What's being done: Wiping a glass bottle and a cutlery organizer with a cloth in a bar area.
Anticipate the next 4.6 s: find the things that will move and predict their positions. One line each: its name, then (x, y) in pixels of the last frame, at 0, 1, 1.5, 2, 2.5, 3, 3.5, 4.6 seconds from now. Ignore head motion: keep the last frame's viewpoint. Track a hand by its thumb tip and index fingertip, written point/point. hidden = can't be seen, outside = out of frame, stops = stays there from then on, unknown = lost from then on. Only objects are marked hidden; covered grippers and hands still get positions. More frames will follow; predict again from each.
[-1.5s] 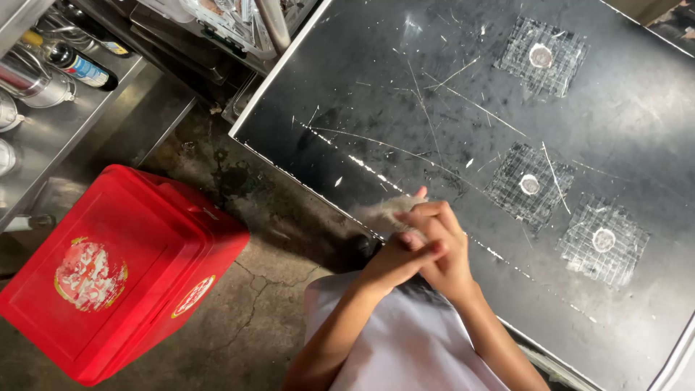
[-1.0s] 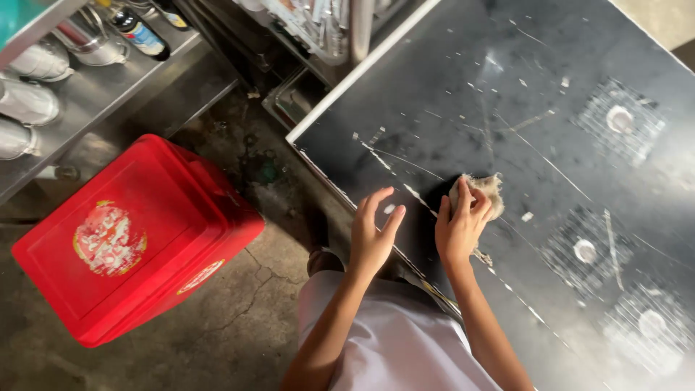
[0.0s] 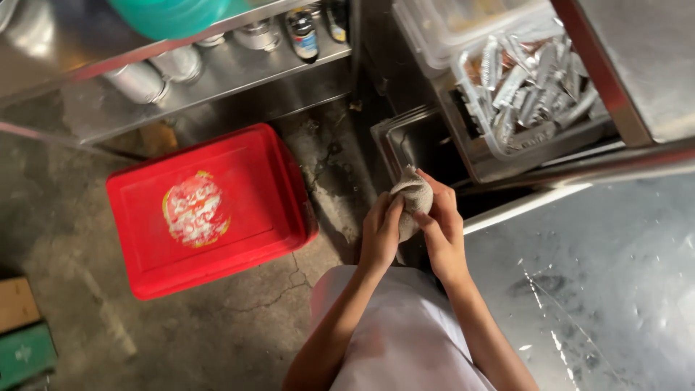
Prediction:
gray cleaning cloth: (409, 199) (373, 258) (392, 237) (372, 204) (381, 147) (378, 116) (359, 93) hidden
left hand: (399, 199)/(407, 206) (342, 247)/(344, 250) (369, 218)/(372, 233) (351, 173)/(343, 179) (363, 147)/(360, 163) (357, 101)/(360, 105) (351, 93)/(352, 91) (344, 61)/(346, 55)
right hand: (414, 214)/(412, 186) (368, 267)/(373, 243) (394, 230)/(390, 201) (373, 190)/(386, 194) (389, 126)/(387, 120) (374, 93)/(382, 97) (359, 83)/(362, 88) (349, 64)/(350, 63)

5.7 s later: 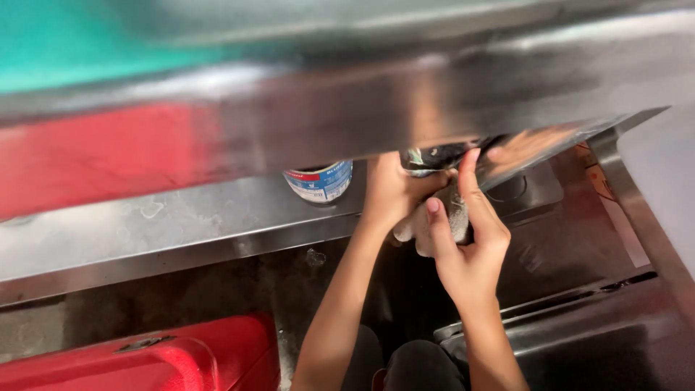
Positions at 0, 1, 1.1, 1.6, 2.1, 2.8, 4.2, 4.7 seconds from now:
gray cleaning cloth: (437, 223) (445, 246) (448, 253) (443, 302) (466, 252) outside hidden hidden
glass bottle of blue liquid with a worn blue cap: (434, 159) (433, 191) (437, 190) (451, 220) (445, 212) hidden hidden hidden
left hand: (463, 174)/(437, 145) (431, 221)/(404, 161) (432, 230)/(405, 163) (430, 293)/(410, 223) (438, 259)/(407, 200) unknown
right hand: (431, 202)/(465, 156) (443, 219)/(478, 180) (446, 226)/(482, 188) (405, 278)/(480, 187) (406, 255)/(455, 196) (549, 285)/outside unknown

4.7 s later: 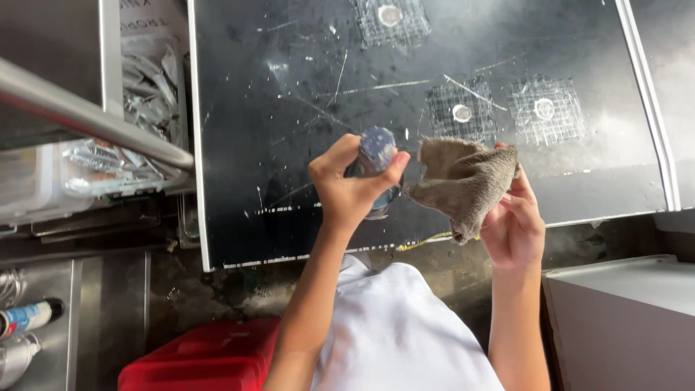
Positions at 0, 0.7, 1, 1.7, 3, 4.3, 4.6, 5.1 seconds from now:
gray cleaning cloth: (465, 182) (345, 153) (440, 138) (457, 76) (395, 195) (407, 168) (397, 134) (417, 192)
glass bottle of blue liquid with a worn blue cap: (377, 177) (382, 187) (383, 191) (380, 180) (369, 166) (394, 140) (391, 182) (380, 166)
left hand: (410, 154)/(387, 154) (408, 183)/(389, 164) (408, 204)/(394, 176) (399, 208)/(412, 154) (374, 190)/(379, 137) (391, 156)/(387, 106) (384, 185)/(396, 150) (385, 175)/(381, 137)
right hand: (500, 195)/(503, 147) (349, 168)/(358, 164) (472, 61)/(447, 110) (489, 54)/(483, 40) (399, 197)/(395, 158) (406, 177)/(396, 168) (406, 139)/(402, 126) (412, 169)/(406, 157)

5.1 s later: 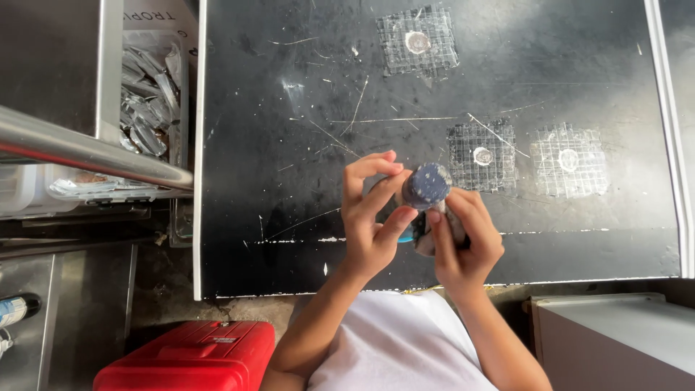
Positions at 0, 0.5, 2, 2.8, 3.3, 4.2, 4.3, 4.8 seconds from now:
gray cleaning cloth: (439, 230) (433, 232) (442, 226) (464, 225) (462, 220) (446, 221) (456, 207) (448, 229)
glass bottle of blue liquid with a worn blue cap: (410, 201) (414, 210) (445, 201) (447, 199) (443, 206) (433, 184) (436, 174) (445, 188)
left hand: (417, 212)/(414, 172) (419, 223)/(415, 183) (434, 205)/(444, 184) (444, 206)/(452, 180) (434, 213)/(442, 188) (397, 187)/(436, 160) (405, 177)/(439, 150) (448, 211)/(451, 154)
right hand: (436, 206)/(432, 194) (443, 218)/(438, 205) (441, 217)/(436, 220) (445, 228)/(466, 191) (453, 204)/(475, 175) (435, 194)/(449, 187) (453, 184)/(460, 169) (433, 217)/(427, 223)

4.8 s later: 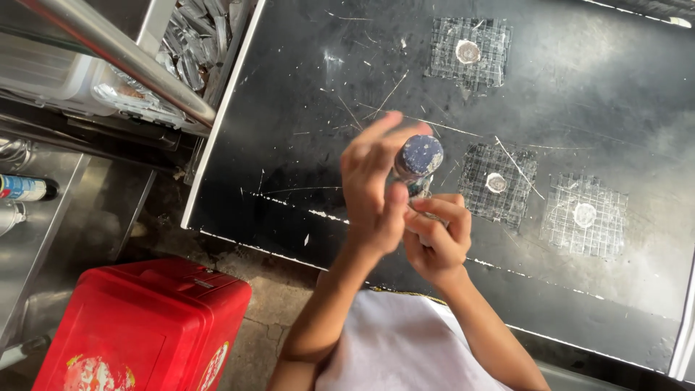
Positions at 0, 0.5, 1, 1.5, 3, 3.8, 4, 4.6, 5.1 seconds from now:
gray cleaning cloth: (421, 223) (427, 221) (432, 223) (428, 224) (438, 213) (428, 217) (450, 196) (423, 234) (429, 220)
glass bottle of blue liquid with a worn blue cap: (412, 174) (403, 186) (406, 180) (401, 172) (410, 166) (415, 155) (413, 165) (408, 177) (404, 172)
left hand: (403, 194)/(429, 144) (393, 205)/(410, 162) (400, 199)/(408, 156) (394, 193)/(402, 152) (419, 186)/(414, 141) (402, 172)/(409, 130) (422, 188)/(412, 144) (413, 190)/(408, 155) (411, 189)/(408, 148)
right hand: (410, 208)/(401, 213) (425, 215)/(419, 209) (431, 199)/(426, 188) (417, 199)/(409, 200) (445, 181)/(434, 182) (429, 201)/(428, 194) (451, 167)/(451, 162) (415, 218)/(414, 206) (433, 200)/(425, 193)

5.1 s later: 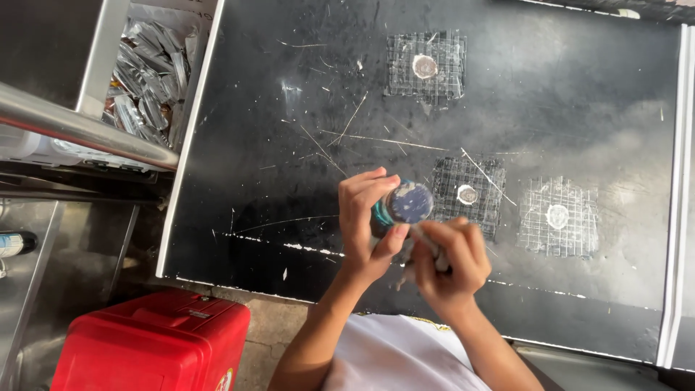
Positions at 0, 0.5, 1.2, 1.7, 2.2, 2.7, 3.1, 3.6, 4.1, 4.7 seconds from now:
gray cleaning cloth: (428, 252) (426, 251) (416, 244) (429, 239) (424, 239) (413, 241) (436, 196) (418, 235) (419, 231) (430, 229)
glass bottle of blue liquid with a worn blue cap: (399, 210) (402, 201) (397, 191) (390, 201) (399, 193) (401, 184) (401, 183) (410, 182) (422, 178) (410, 183)
left hand: (408, 227)/(399, 184) (409, 220)/(398, 176) (391, 208)/(383, 169) (422, 216)/(385, 179) (408, 211)/(402, 161) (407, 197)/(391, 166) (392, 221)/(383, 156) (419, 207)/(391, 155) (431, 204)/(406, 147) (433, 203)/(383, 159)
right hand: (428, 230)/(420, 226) (425, 225)/(416, 222) (413, 221)/(410, 215) (420, 216)/(418, 209) (417, 218)/(414, 215) (408, 222)/(409, 224) (433, 180)/(432, 176) (412, 219)/(419, 220) (416, 214)/(418, 217) (426, 215)/(426, 213)

